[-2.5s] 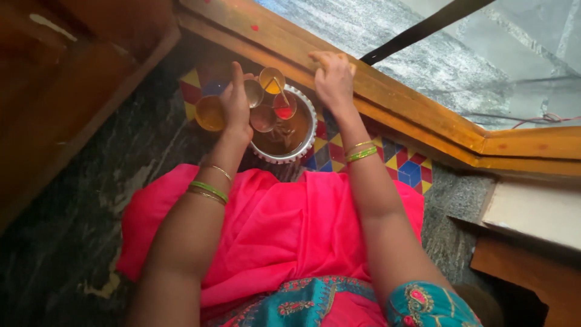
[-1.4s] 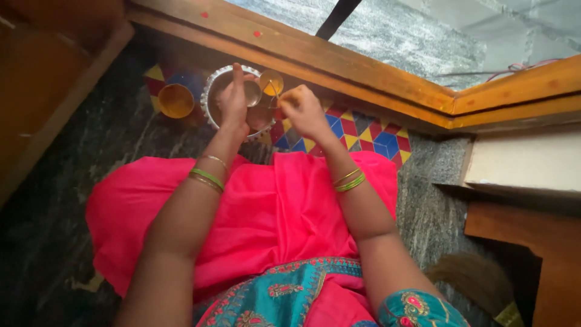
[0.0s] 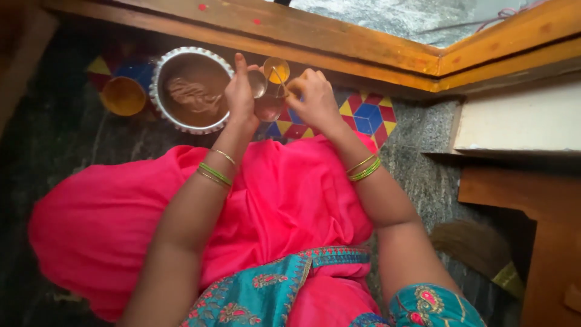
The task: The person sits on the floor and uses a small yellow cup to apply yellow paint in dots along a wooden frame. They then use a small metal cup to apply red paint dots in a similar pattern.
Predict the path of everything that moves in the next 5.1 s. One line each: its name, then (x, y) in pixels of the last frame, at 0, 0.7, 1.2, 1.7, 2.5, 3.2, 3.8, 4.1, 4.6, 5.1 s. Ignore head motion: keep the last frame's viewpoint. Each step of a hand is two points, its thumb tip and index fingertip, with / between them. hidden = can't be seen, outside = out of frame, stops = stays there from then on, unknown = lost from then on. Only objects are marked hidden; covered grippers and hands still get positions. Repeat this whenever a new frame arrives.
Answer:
four-cup metal holder with yellow and red powder: (273, 91) (278, 84) (299, 94) (300, 84) (313, 92) (327, 82) (339, 92) (348, 92) (355, 81) (349, 90)
left hand: (238, 56)/(257, 67) (244, 54)/(266, 67) (274, 62)/(285, 73) (271, 54)/(288, 67) (289, 58)/(300, 71) (307, 46)/(316, 63) (326, 57)/(330, 71) (337, 54)/(340, 69) (341, 42)/(349, 62) (337, 52)/(342, 70)
right hand: (289, 97)/(290, 91) (319, 52)/(309, 35) (313, 102)/(315, 99) (351, 54)/(345, 44) (329, 98)/(331, 95) (381, 63)/(379, 50) (359, 102)/(362, 97) (365, 99)/(366, 97) (404, 79)/(406, 68) (363, 107)/(367, 104)

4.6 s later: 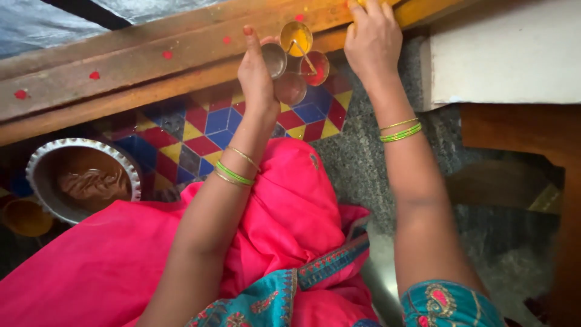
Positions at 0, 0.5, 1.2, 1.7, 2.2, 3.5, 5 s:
four-cup metal holder with yellow and red powder: (292, 64) (288, 83) (304, 55) (294, 60) (304, 64) (285, 74) outside
left hand: (246, 31)/(275, 41) (245, 52)/(270, 59) (261, 10)/(287, 25) (242, 20)/(278, 33) (259, 20)/(289, 33) (229, 37)/(267, 45) outside
right hand: (357, 23)/(354, 6) (312, 103)/(313, 97) outside/(400, 21) outside/(389, 14) (323, 78)/(326, 72) outside outside

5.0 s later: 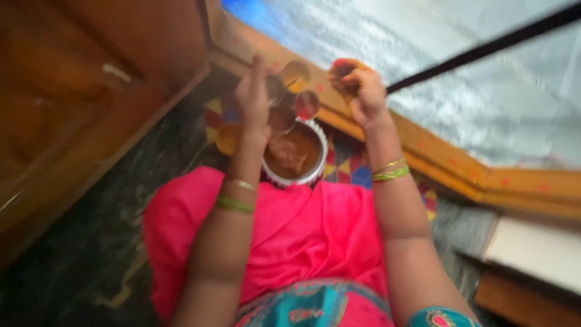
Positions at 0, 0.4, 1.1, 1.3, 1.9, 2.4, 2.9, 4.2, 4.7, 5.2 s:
four-cup metal holder with yellow and red powder: (287, 98) (261, 98) (260, 108) (265, 110) (269, 115) (274, 117) (273, 118) (274, 123) (283, 130) (346, 155)
left hand: (256, 59)/(272, 67) (221, 78)/(229, 80) (223, 83)/(236, 88) (229, 83)/(242, 90) (231, 90)/(245, 96) (239, 91)/(249, 97) (237, 92)/(250, 99) (240, 95)/(253, 103) (252, 100)/(267, 108) (327, 123)/(335, 132)
right hand: (348, 76)/(339, 63) (246, 21)/(234, 13) (256, 38)/(247, 34) (277, 48)/(262, 44) (304, 55)/(297, 49) (289, 123)/(287, 117) (320, 58)/(310, 58) (354, 93)/(346, 92) (374, 105)/(371, 106) (371, 166)/(373, 161)

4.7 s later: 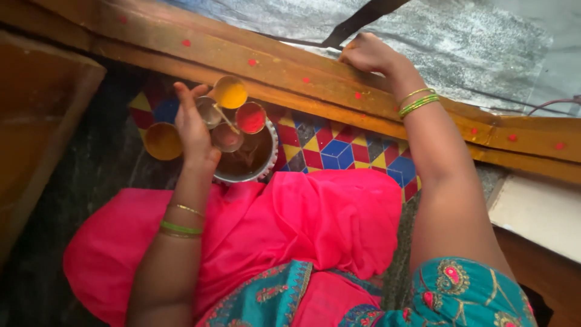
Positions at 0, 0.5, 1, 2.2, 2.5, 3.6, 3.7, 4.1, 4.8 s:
four-cup metal holder with yellow and red powder: (228, 114) (309, 133) (356, 124) (351, 137) (354, 139) (204, 105) (196, 104) (193, 96) (169, 66)
left hand: (175, 88)/(205, 89) (278, 100)/(293, 106) (330, 90)/(340, 98) (330, 100)/(341, 112) (333, 103)/(344, 116) (140, 71)/(180, 74) (135, 67)/(174, 72) (139, 51)/(175, 60) (102, 36)/(128, 32)
right hand: (344, 57)/(342, 58) (334, 149)/(336, 144) (393, 126)/(385, 126) (439, 92)/(428, 98) (459, 96)/(448, 105) (271, 132)/(277, 123) (251, 111)/(256, 100) (192, 90)/(183, 84) outside

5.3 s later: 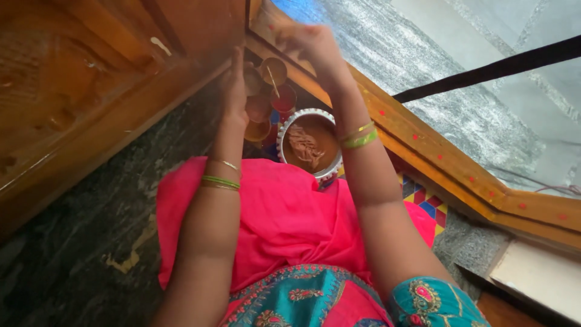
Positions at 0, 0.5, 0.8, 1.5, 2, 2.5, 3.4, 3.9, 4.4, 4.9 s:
four-cup metal holder with yellow and red powder: (266, 90) (260, 90) (254, 92) (266, 93) (261, 95) (262, 95) (276, 109) (280, 113) (289, 127) (289, 126)
left hand: (235, 51)/(249, 60) (228, 54)/(240, 59) (223, 57)/(226, 55) (239, 55)/(248, 64) (231, 60)/(242, 69) (241, 59)/(241, 71) (262, 69)/(261, 80) (269, 75)/(268, 84) (286, 86)/(284, 97) (283, 88)/(282, 100)
right hand: (281, 47)/(274, 41) (276, 49)/(268, 52) (266, 18)/(260, 15) (278, 82)/(268, 77) (272, 31)/(264, 35) (251, 48)/(253, 29) (301, 55)/(293, 49) (303, 98)/(302, 91) (327, 103)/(318, 99) (331, 99)/(327, 82)

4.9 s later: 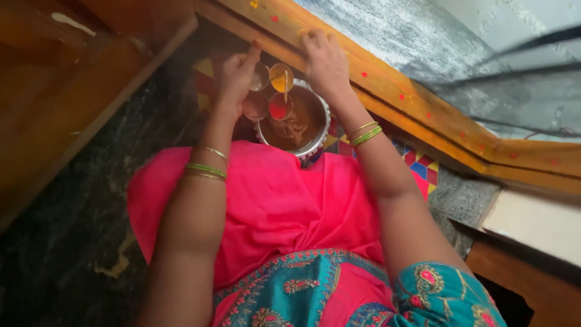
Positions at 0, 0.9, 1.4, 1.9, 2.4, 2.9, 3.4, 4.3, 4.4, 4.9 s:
four-cup metal holder with yellow and red powder: (268, 92) (268, 100) (280, 115) (289, 116) (294, 113) (336, 154) (353, 146) (371, 155) (372, 153) (374, 150)
left hand: (255, 47)/(257, 62) (265, 55)/(267, 65) (286, 72)/(280, 78) (296, 74)/(290, 85) (303, 72)/(294, 83) (349, 117)/(336, 121) (358, 108)/(350, 120) (379, 118)/(372, 131) stops
right hand: (311, 55)/(305, 35) (301, 118)/(302, 108) (297, 112)/(298, 108) (335, 90)/(328, 85) (356, 86)/(354, 70) (356, 154)/(357, 149) (396, 115)/(386, 112) (388, 149)/(390, 145) (394, 144)/(393, 140) (420, 137)/(418, 119)

